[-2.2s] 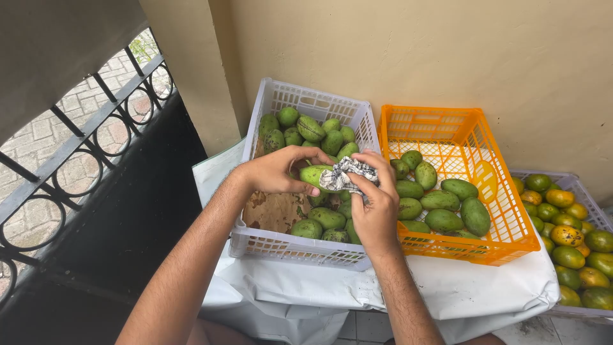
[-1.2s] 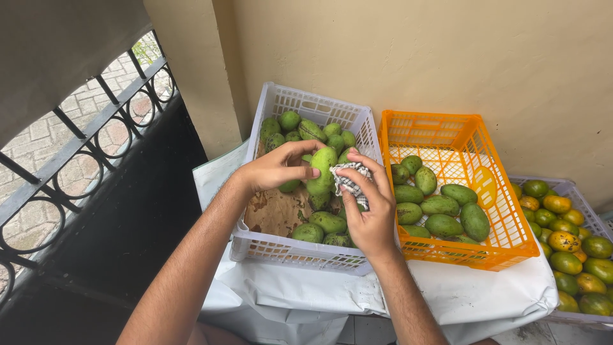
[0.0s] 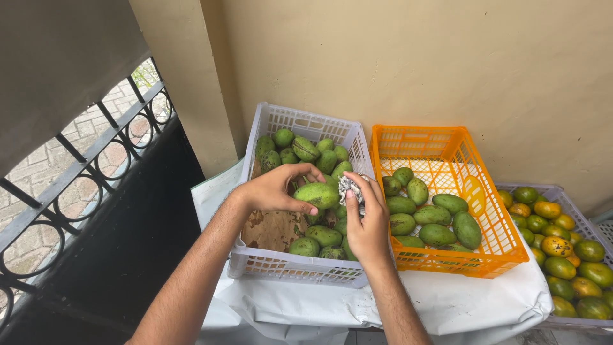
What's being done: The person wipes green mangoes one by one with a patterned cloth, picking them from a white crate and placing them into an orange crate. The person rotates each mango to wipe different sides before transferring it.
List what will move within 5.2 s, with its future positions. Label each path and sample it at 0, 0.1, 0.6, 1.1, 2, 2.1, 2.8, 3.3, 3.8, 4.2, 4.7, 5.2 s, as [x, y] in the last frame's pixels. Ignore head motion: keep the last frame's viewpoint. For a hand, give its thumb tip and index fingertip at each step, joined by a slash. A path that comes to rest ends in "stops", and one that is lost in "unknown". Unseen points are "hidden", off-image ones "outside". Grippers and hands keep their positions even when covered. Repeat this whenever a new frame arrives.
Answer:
green mango: [317, 196] [316, 198] [315, 192] [302, 192] [295, 200] [294, 200] [295, 201] [295, 201] [293, 198] [291, 202] [287, 197] [297, 194]
black-and-white patterned cloth: [351, 191] [347, 192] [344, 197] [345, 190] [324, 196] [326, 197] [326, 198] [324, 200] [327, 197] [330, 193] [323, 198] [321, 199]
left hand: [320, 214]/[324, 183] [321, 214]/[324, 185] [322, 197]/[323, 186] [302, 208]/[307, 182] [298, 215]/[298, 184] [300, 213]/[300, 181] [300, 203]/[296, 185] [298, 204]/[295, 184] [297, 198]/[295, 181] [284, 183]/[276, 214] [281, 175]/[271, 219] [290, 172]/[295, 210]
right hand: [352, 190]/[345, 169] [346, 191]/[337, 172] [341, 196]/[332, 176] [344, 194]/[332, 175] [327, 196]/[315, 180] [329, 194]/[316, 179] [327, 198]/[321, 182] [323, 198]/[313, 185] [331, 195]/[322, 176] [331, 193]/[325, 174] [320, 203]/[310, 185] [307, 205]/[308, 176]

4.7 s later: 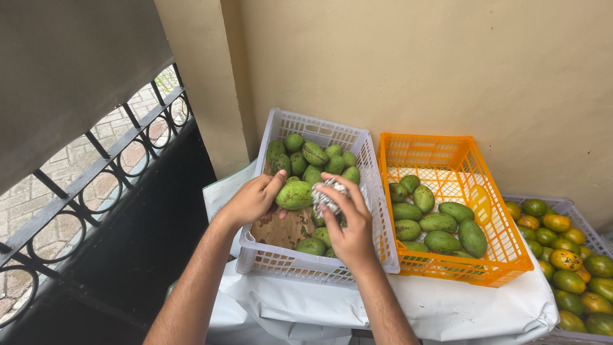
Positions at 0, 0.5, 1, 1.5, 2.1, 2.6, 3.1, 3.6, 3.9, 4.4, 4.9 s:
left hand: [288, 174]/[278, 216] [298, 171]/[301, 208] [288, 182]/[290, 183] [290, 179]/[289, 208] [311, 208]/[302, 195] [305, 216]/[305, 187] [305, 219]/[308, 190] [306, 219]/[305, 191] [304, 220]/[306, 189] stops
right hand: [325, 201]/[316, 183] [313, 204]/[314, 176] [312, 196]/[322, 171] [320, 196]/[323, 162] [324, 197]/[316, 176] [314, 208]/[308, 183] [325, 199]/[319, 183] [316, 205]/[309, 185] [320, 202]/[313, 182] [323, 198]/[320, 182] [326, 195]/[315, 179]

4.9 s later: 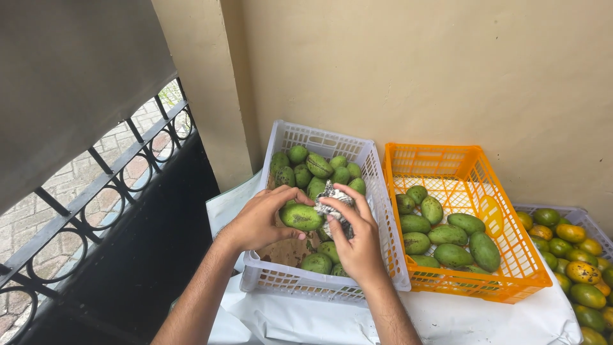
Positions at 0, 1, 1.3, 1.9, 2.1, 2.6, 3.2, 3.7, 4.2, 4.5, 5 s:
black-and-white patterned cloth: [335, 207] [330, 223] [333, 224] [328, 213] [332, 224] [332, 216] [344, 212] [334, 222] [343, 214] [341, 211] [348, 215]
right hand: [332, 211]/[320, 195] [326, 216]/[315, 202] [331, 217]/[320, 202] [321, 222]/[309, 201] [329, 217]/[319, 198] [330, 229]/[339, 179] [342, 225]/[334, 188] [340, 225]/[337, 216] [347, 234]/[329, 217] [341, 218]/[346, 185] [353, 217]/[338, 224]

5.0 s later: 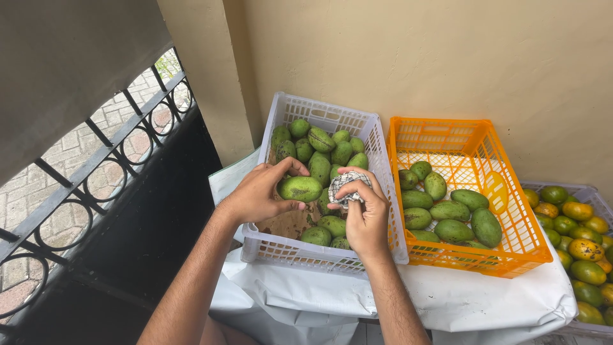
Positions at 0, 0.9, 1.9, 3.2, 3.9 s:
green mango: [301, 189] [314, 160] [329, 187] [339, 189] [336, 183]
black-and-white patterned cloth: [348, 189] [355, 187] [359, 173] [359, 202] [362, 189]
left hand: [306, 209]/[305, 174] [331, 174]/[317, 157] [321, 169]/[334, 171] [351, 209]/[332, 173] [347, 189]/[325, 173]
right hand: [353, 191]/[337, 199] [344, 192]/[372, 175] [363, 177]/[347, 157] [363, 181]/[351, 175] [360, 188]/[351, 168]

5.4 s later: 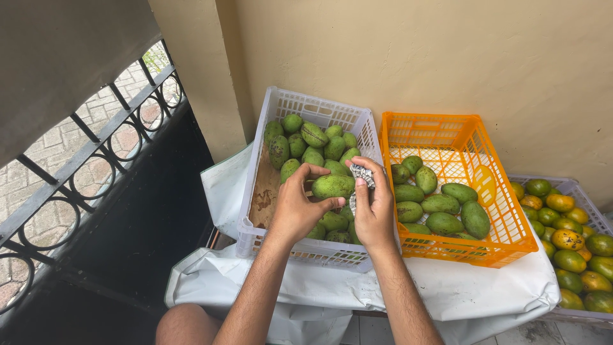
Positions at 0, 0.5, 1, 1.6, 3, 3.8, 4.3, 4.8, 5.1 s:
green mango: [333, 187] [330, 181] [327, 176] [326, 180] [338, 193] [329, 185] stops
black-and-white patterned cloth: [361, 181] [359, 184] [357, 188] [356, 187] [360, 182] [343, 181] [331, 196] [340, 189] [330, 194]
left hand: [344, 200]/[327, 173] [341, 193]/[323, 165] [337, 185]/[318, 160] [337, 184]/[317, 164] [329, 171]/[342, 205] [312, 167]/[332, 188] [307, 166]/[327, 198] [308, 168]/[325, 194] [315, 169]/[327, 199]
right hand: [363, 176]/[355, 160] [362, 174]/[352, 158] [356, 177]/[347, 162] [357, 176]/[347, 161] [361, 178]/[354, 161] [339, 188]/[341, 156] [328, 204]/[317, 190] [337, 193]/[325, 175] [325, 201]/[313, 187]

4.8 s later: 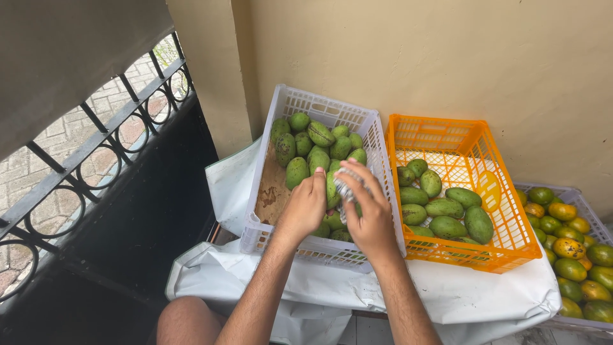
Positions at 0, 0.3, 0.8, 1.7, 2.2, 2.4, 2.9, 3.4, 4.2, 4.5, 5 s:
green mango: [334, 189] [337, 185] [341, 186] [335, 175] [336, 175] [342, 180] [342, 183] [339, 189] [338, 184] [351, 187] [445, 159]
black-and-white patterned cloth: [348, 188] [338, 192] [365, 179] [359, 188] [358, 186] [368, 186] [361, 190] [362, 188] [362, 194] [378, 199] [459, 177]
left hand: [316, 166]/[331, 193] [323, 167]/[333, 198] [325, 164]/[340, 191] [337, 170]/[318, 166] [328, 161]/[332, 177] [327, 158]/[341, 186] [353, 197]/[341, 166] [345, 179]/[352, 164] [351, 191]/[349, 167] [361, 205]/[353, 165] [359, 199]/[349, 168]
right hand: [345, 192]/[334, 174] [333, 200]/[321, 185] [371, 174]/[363, 154] [363, 183]/[355, 160] [362, 182]/[355, 155] [377, 184]/[370, 159] [365, 184]/[359, 160] [369, 180]/[358, 161] [361, 181]/[355, 171] [377, 183]/[371, 169] [439, 167]/[457, 148]

